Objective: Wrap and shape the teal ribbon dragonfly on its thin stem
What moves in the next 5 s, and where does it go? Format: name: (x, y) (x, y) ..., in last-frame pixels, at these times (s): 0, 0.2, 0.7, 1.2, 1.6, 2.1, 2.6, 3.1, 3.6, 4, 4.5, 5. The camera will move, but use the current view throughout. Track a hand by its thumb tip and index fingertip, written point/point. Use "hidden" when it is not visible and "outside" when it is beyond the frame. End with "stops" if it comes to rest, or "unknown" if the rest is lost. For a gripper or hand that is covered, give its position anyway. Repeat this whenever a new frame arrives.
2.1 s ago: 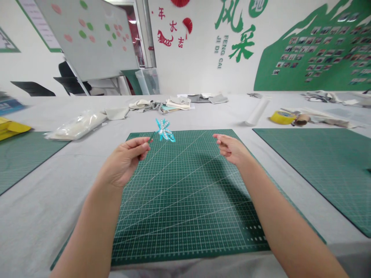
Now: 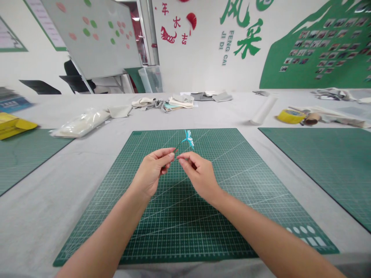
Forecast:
teal ribbon dragonfly on a thin stem: (189, 139) (190, 141) (192, 144) (194, 149) (197, 166) (200, 171) (208, 172) (188, 141) (190, 146) (197, 152) (200, 173) (203, 180)
left hand: (178, 155)/(176, 151) (177, 155)/(177, 151) (176, 155)/(178, 151) (175, 156)/(178, 156) (180, 161)/(186, 162) (183, 163)/(189, 166) (183, 163)/(187, 166) (170, 150)/(171, 150) (170, 152)/(172, 152) (174, 157)/(179, 158) (182, 166)/(187, 170) (185, 169)/(190, 174)
right hand: (181, 161)/(175, 159) (184, 164)/(178, 167) (185, 160)/(181, 167) (190, 161)/(182, 161) (196, 151)/(188, 154) (195, 149)/(193, 152) (191, 155)/(191, 158) (179, 168)/(179, 172) (186, 165)/(180, 170) (190, 160)/(182, 163) (195, 153)/(188, 157) (194, 151)/(191, 157)

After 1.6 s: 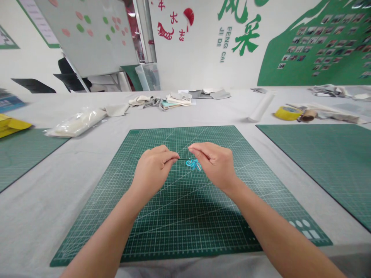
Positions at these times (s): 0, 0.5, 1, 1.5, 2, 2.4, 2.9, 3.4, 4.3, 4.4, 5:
teal ribbon dragonfly on a thin stem: (194, 164) (198, 168) (205, 169) (185, 138) (187, 144) (195, 149) (197, 171) (201, 177) (205, 178) (205, 173) (182, 138)
left hand: (177, 159)/(184, 159) (180, 161)/(186, 164) (180, 160)/(184, 163) (167, 148)/(168, 148) (167, 150)/(169, 150) (172, 155)/(176, 155) (179, 164)/(184, 167) (182, 167)/(188, 171) (182, 166)/(187, 171) (181, 163)/(185, 167) (164, 147)/(166, 146)
right hand: (193, 149)/(185, 151) (192, 146)/(190, 150) (189, 153)/(189, 155) (176, 166)/(176, 170) (183, 163)/(177, 168) (187, 158)/(179, 161) (192, 150)/(186, 155) (192, 149)/(188, 154) (190, 151)/(189, 155) (187, 154)/(188, 157) (177, 164)/(176, 170)

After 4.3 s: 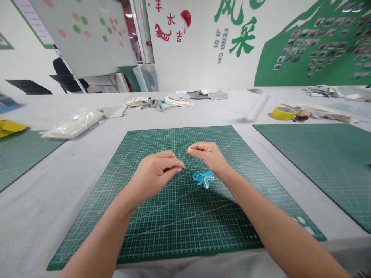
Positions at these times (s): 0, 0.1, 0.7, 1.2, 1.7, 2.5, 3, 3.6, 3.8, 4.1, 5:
teal ribbon dragonfly on a thin stem: (203, 178) (203, 173) (180, 139) (187, 147) (195, 166) (205, 169) (184, 139) (194, 148) (190, 162) (199, 173) (201, 157)
left hand: (180, 166)/(186, 171) (179, 163)/(183, 167) (163, 148)/(165, 146) (167, 153)/(171, 152) (177, 162)/(182, 164) (180, 163)/(183, 166) (166, 149)/(167, 146) (171, 156)/(176, 156) (175, 160)/(180, 161) (180, 165)/(186, 169) (176, 157)/(179, 158)
right hand: (188, 151)/(187, 155) (185, 154)/(186, 158) (176, 165)/(174, 170) (182, 160)/(176, 164) (192, 149)/(186, 154) (186, 153)/(186, 157) (178, 164)/(177, 168) (186, 157)/(179, 161) (189, 153)/(182, 157) (190, 150)/(186, 155) (183, 157)/(184, 160)

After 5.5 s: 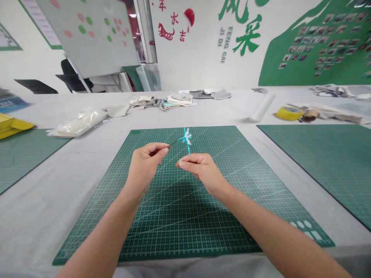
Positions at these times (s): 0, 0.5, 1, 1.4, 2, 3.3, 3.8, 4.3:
teal ribbon dragonfly on a thin stem: (187, 138) (189, 144) (195, 169) (201, 176) (203, 174) (185, 137) (184, 137) (190, 147)
left hand: (169, 150)/(170, 147) (170, 151)/(173, 150) (181, 163)/(185, 166) (183, 166)/(188, 170) (180, 163)/(191, 165) (171, 151)/(171, 148) (171, 151)/(171, 148) (170, 152)/(174, 151)
right hand: (179, 163)/(177, 167) (184, 165)/(176, 167) (193, 154)/(186, 157) (194, 147)/(190, 153) (188, 156)/(188, 159) (193, 157)/(184, 143) (176, 164)/(170, 169) (187, 161)/(181, 161)

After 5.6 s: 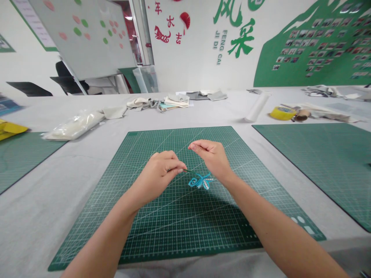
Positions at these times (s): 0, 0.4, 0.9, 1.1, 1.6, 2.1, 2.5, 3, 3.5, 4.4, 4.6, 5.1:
teal ribbon dragonfly on a thin stem: (201, 180) (202, 176) (172, 136) (158, 126) (176, 126) (185, 136) (179, 131) (185, 136) (188, 139) (193, 168) (193, 172) (200, 174)
left hand: (183, 168)/(188, 173) (180, 164)/(188, 166) (156, 145)/(156, 141) (148, 141)/(146, 138) (165, 141)/(163, 138) (173, 149)/(173, 146) (172, 149)/(170, 145) (176, 150)/(174, 147) (177, 152)/(176, 149) (179, 160)/(186, 163) (178, 162)/(185, 167) (180, 164)/(187, 168)
right hand: (191, 145)/(188, 150) (187, 152)/(186, 156) (197, 149)/(197, 155) (209, 153)/(209, 159) (216, 148)/(213, 133) (174, 151)/(175, 151) (182, 147)/(178, 150) (177, 152)/(183, 163) (179, 154)/(189, 167) (187, 150)/(183, 156) (186, 153)/(182, 160) (188, 152)/(189, 158)

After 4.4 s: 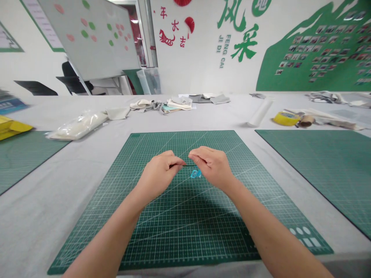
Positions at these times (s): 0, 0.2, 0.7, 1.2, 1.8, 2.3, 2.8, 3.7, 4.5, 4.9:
teal ribbon dragonfly on a thin stem: (196, 173) (196, 178) (203, 180) (194, 148) (188, 144) (191, 169) (195, 174) (194, 146) (190, 146) (192, 166)
left hand: (182, 165)/(190, 168) (181, 167)/(189, 172) (184, 169)/(190, 173) (175, 154)/(177, 153) (170, 151)/(171, 150) (178, 161)/(183, 162) (181, 165)/(188, 168) (178, 154)/(178, 153) (172, 153)/(175, 152) (178, 160)/(184, 161)
right hand: (191, 155)/(187, 161) (190, 158)/(185, 165) (192, 157)/(193, 163) (182, 160)/(183, 167) (180, 166)/(176, 169) (192, 157)/(187, 160) (192, 154)/(187, 156) (184, 160)/(184, 165) (180, 163)/(178, 167) (192, 157)/(187, 160)

